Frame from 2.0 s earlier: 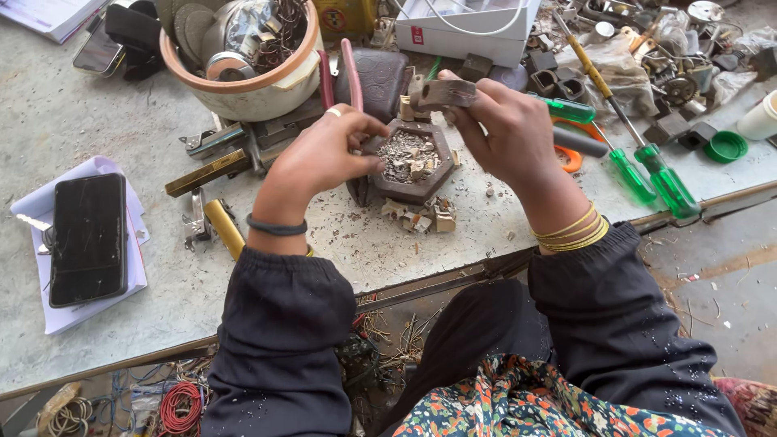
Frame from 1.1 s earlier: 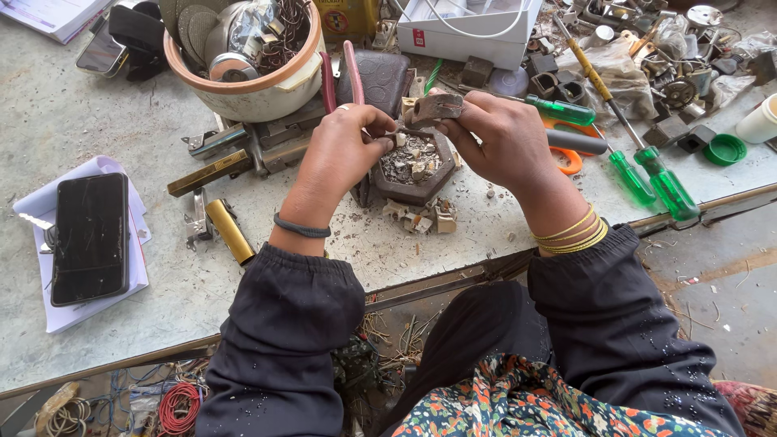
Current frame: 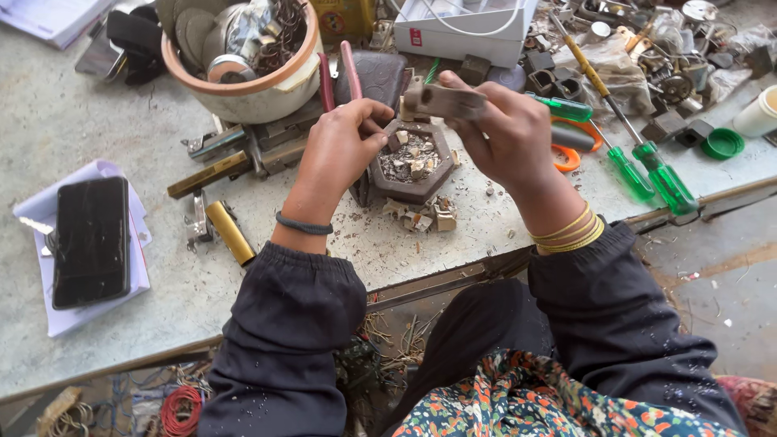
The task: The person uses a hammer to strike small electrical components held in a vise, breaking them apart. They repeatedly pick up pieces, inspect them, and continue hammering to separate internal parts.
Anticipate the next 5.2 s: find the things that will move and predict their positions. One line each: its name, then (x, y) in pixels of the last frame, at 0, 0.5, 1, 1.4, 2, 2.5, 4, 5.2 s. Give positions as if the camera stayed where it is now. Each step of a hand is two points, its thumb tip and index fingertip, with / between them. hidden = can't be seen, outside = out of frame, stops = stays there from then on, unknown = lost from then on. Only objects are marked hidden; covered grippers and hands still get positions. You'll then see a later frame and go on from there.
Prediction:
claw hammer with dark handle: (495, 117) (497, 132) (501, 123) (500, 122) (625, 92) (628, 122) (627, 122) (491, 129)
small dark metal contact piece: (388, 131) (393, 130) (397, 133) (399, 131) (406, 133) (410, 119) (404, 130) (393, 139)
left hand: (383, 138)/(387, 114) (385, 137)/(390, 111) (386, 136)/(391, 112) (386, 136)/(391, 111) (400, 141)/(396, 128) (411, 121)/(407, 108) (396, 137)/(404, 121) (390, 148)/(392, 120)
right hand: (440, 118)/(437, 89) (432, 135)/(425, 110) (437, 124)/(433, 87) (432, 127)/(438, 104) (579, 53)/(598, 18) (517, 57)/(514, 51) (559, 52)/(590, 39) (440, 127)/(441, 88)

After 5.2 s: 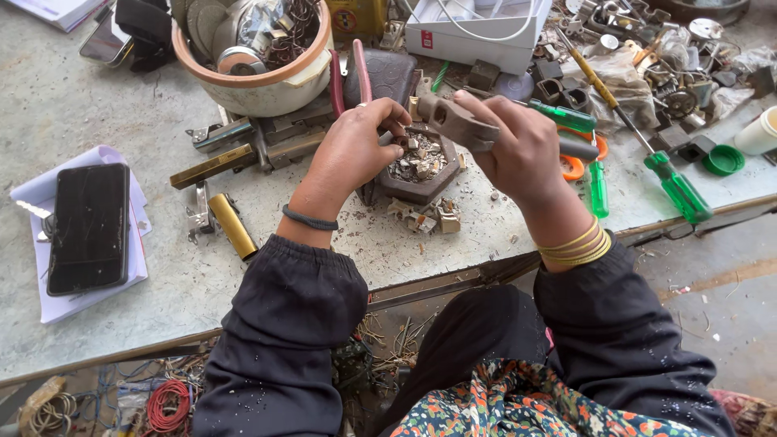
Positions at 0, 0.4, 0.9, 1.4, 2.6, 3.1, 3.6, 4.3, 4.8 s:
claw hammer with dark handle: (504, 134) (507, 139) (513, 130) (516, 139) (515, 138) (610, 112) (628, 133) stops
small dark metal contact piece: (403, 141) (403, 140) (405, 139) (406, 142) (406, 138) (418, 139) (421, 121) (433, 122) (436, 114)
left hand: (400, 150)/(403, 122) (401, 151)/(405, 116) (403, 151)/(409, 112) (406, 151)/(414, 106) (404, 154)/(404, 112) (415, 150)/(412, 132) (416, 127)/(421, 107) (434, 135)/(433, 111) (424, 119)/(426, 106)
right hand: (452, 130)/(455, 92) (443, 139)/(441, 109) (454, 127)/(456, 95) (443, 140)/(446, 119) (445, 135)/(447, 112) (575, 63)/(588, 42) (595, 75)/(614, 48) (444, 133)/(445, 121) (444, 129)/(448, 111)

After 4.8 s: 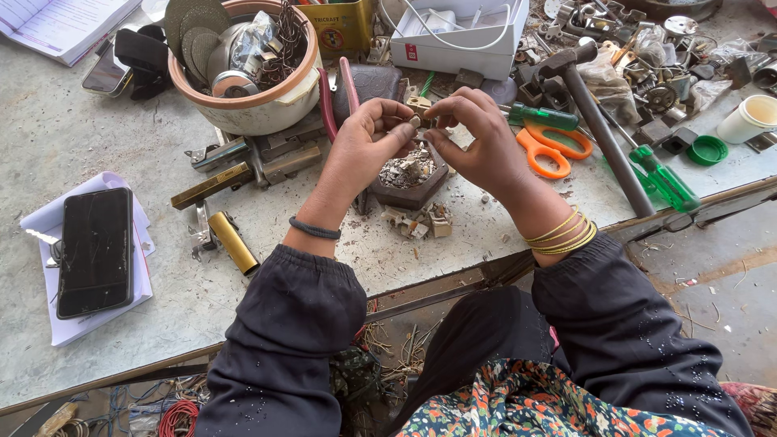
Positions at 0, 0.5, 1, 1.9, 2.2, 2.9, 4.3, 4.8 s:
left hand: (408, 126)/(410, 115) (416, 139)/(414, 118) (419, 139)/(420, 123) (417, 129)/(419, 115) (412, 126)/(417, 113) (408, 125)/(416, 113) (422, 133)/(423, 101) (417, 124)/(422, 103)

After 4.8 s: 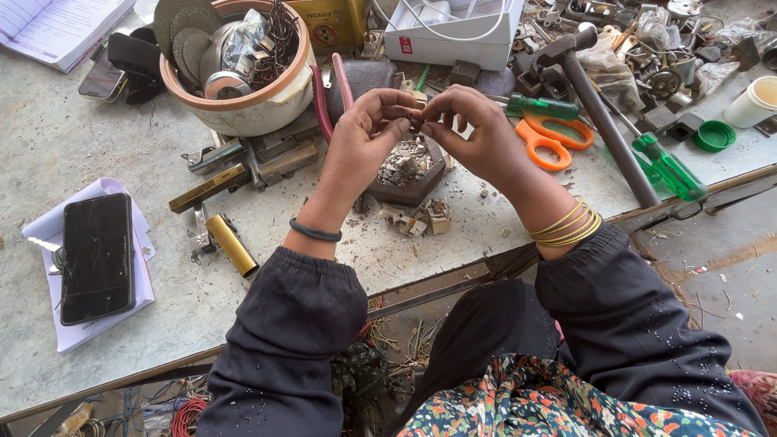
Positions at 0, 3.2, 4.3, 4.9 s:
left hand: (410, 124)/(414, 102) (446, 76)/(450, 67) (385, 94)/(384, 82) (407, 93)/(398, 104)
right hand: (423, 131)/(426, 118) outside (436, 109)/(437, 103) (429, 82)/(430, 81)

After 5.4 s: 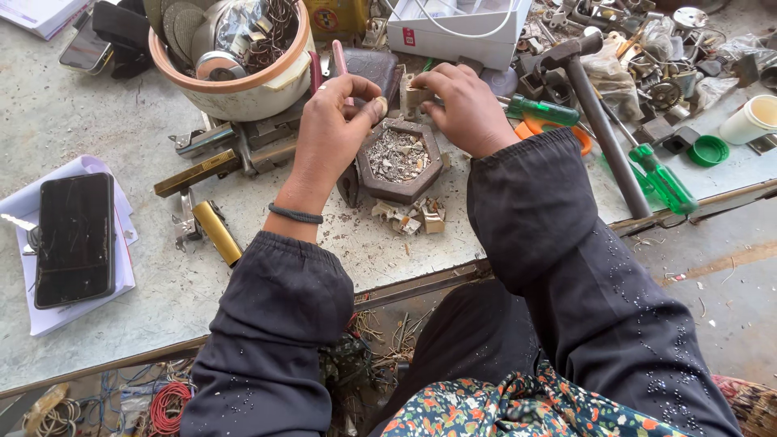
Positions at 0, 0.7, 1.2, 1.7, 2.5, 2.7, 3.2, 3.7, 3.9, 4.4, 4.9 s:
beige and black electrical switch component: (416, 97) (412, 102) (400, 88) (398, 80) (390, 91) (395, 97) (409, 105) (410, 86) (405, 87) (396, 89) (395, 92)
left hand: (383, 107)/(379, 99) (408, 118)/(407, 77) (400, 102)/(392, 68) (392, 91)/(389, 60) (395, 93)/(389, 63) (410, 109)/(392, 53) (395, 79)/(368, 35) (409, 101)/(401, 67) (409, 104)/(405, 71) (392, 85)/(397, 73) (385, 83)/(390, 68)
right hand: (423, 104)/(418, 81) (429, 77)/(413, 76) (420, 94)/(416, 107) (423, 86)/(416, 100) (406, 110)/(407, 91) (411, 115)/(409, 71) (420, 108)/(424, 80) (416, 97)/(429, 80) (422, 82)/(429, 80) (418, 83)/(422, 75) (412, 102)/(413, 78)

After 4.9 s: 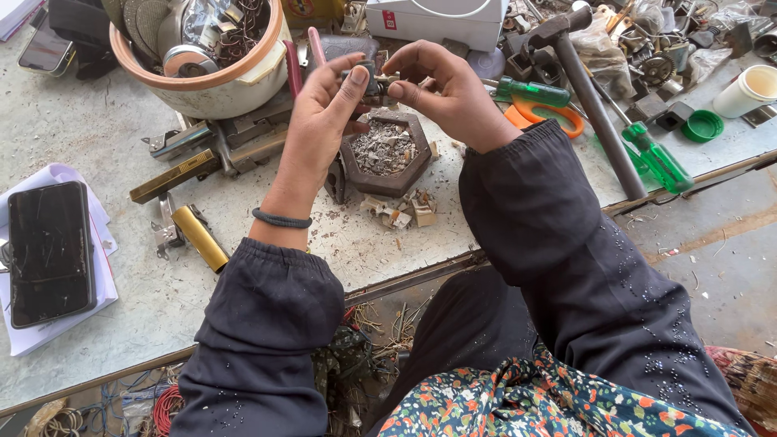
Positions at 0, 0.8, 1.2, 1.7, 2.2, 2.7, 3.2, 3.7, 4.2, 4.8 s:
claw hammer with dark handle: (590, 100) (574, 89) (580, 89) (498, 139) (490, 144) (505, 126) (515, 112) (476, 137) (450, 141) (489, 127)
beige and black electrical switch component: (371, 84) (380, 107) (385, 119) (379, 119) (384, 112) (385, 107) (388, 113) (387, 111) (376, 108) (377, 90)
left hand: (359, 75)/(363, 59) (385, 113)/(382, 100) (382, 124)/(380, 93) (379, 129)/(376, 96) (372, 117)/(373, 78) (368, 114)/(366, 86) (368, 123)/(369, 87) (367, 124)/(368, 84) (362, 124)/(364, 83) (354, 105)/(357, 78)
right hand: (388, 94)/(387, 69) (558, 102)/(573, 77) (576, 104)/(594, 56) (499, 170)/(510, 118) (490, 183)/(496, 136) (501, 172)/(512, 122) (497, 159)/(501, 117) (475, 176)/(465, 137) (468, 177)/(459, 137) (486, 172)/(493, 118)

